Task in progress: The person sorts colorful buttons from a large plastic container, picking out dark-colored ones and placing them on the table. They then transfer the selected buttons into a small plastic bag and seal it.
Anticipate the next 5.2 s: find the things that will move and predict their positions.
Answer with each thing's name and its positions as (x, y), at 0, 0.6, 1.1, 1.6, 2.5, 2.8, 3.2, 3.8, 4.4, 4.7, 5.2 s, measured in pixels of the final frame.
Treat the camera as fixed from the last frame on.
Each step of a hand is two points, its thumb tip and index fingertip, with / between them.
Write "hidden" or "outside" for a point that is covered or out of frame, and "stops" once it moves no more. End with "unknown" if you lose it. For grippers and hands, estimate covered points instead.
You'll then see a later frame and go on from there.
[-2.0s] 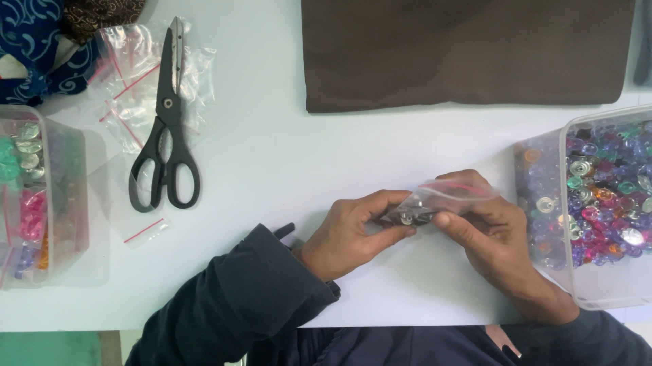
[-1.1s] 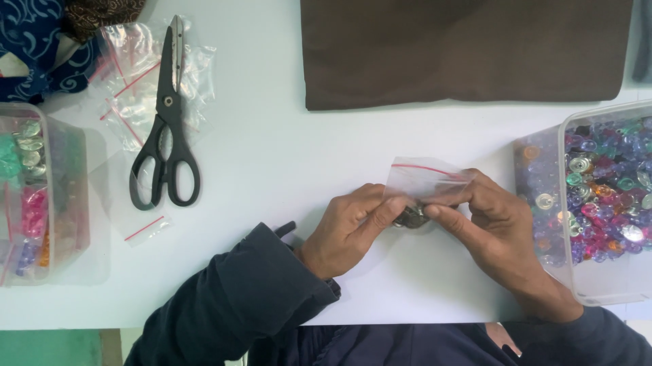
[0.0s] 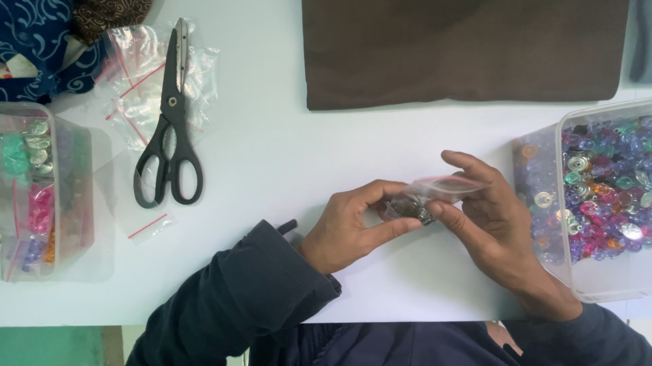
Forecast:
small clear zip bag of dark buttons: (426, 200) (426, 207) (424, 208) (409, 188) (422, 187) (413, 179) (423, 185) (422, 196) (418, 213) (415, 216) (405, 216)
left hand: (415, 226)/(416, 197) (408, 213)/(416, 192) (419, 236)/(413, 224) (417, 220)/(405, 216) (411, 217)/(408, 189) (403, 202)/(406, 195) (411, 216)/(413, 209) (419, 222)/(414, 208) (415, 221)/(396, 220) (415, 218)/(400, 214) (402, 204)/(400, 197)
right hand: (436, 209)/(449, 157) (427, 215)/(419, 204) (422, 223)/(428, 173) (428, 206)/(425, 200) (434, 205)/(429, 202) (430, 207)/(434, 200) (430, 212)/(428, 203) (438, 203)/(438, 198) (419, 208)/(420, 203) (418, 209)/(418, 199) (428, 204)/(425, 186)

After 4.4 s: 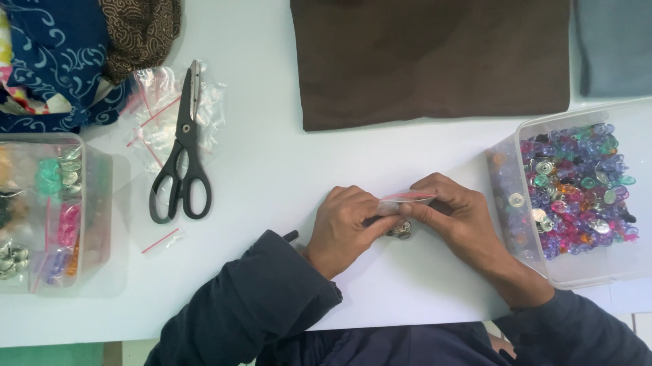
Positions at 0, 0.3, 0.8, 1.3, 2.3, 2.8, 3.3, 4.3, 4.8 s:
small clear zip bag of dark buttons: (401, 213) (398, 216) (389, 216) (390, 216) (390, 220) (393, 214) (395, 215) (390, 201) (395, 193)
left hand: (399, 222)/(383, 222) (398, 217)/(385, 215) (384, 203)/(382, 198) (380, 199)/(380, 196) (382, 210)/(381, 208) (382, 206)/(381, 204) (385, 208)/(387, 206) (389, 210)/(383, 207) (387, 210)/(380, 209)
right hand: (401, 208)/(402, 205) (401, 210)/(400, 201) (409, 205)/(405, 189) (416, 197)/(411, 186) (417, 200)/(412, 195) (422, 194)/(415, 184) (423, 194)/(414, 191) (392, 218)/(391, 214) (390, 214)/(393, 213)

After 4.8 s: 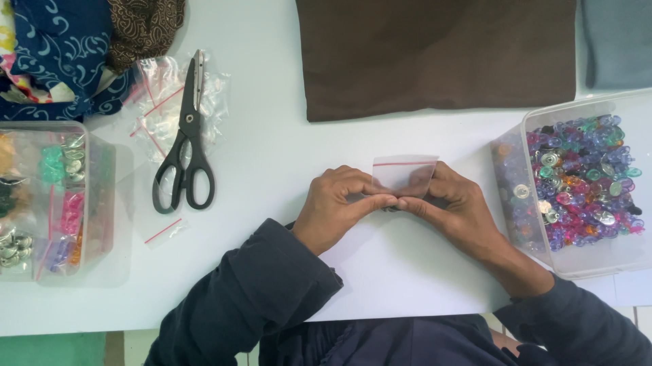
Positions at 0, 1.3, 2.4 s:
small clear zip bag of dark buttons: (401, 183) (396, 185) (166, 272)
left hand: (393, 199)/(386, 199) (390, 195)/(380, 193) (69, 319)/(81, 309)
right hand: (396, 204)/(399, 203) (399, 193)/(399, 190) (176, 286)/(160, 243)

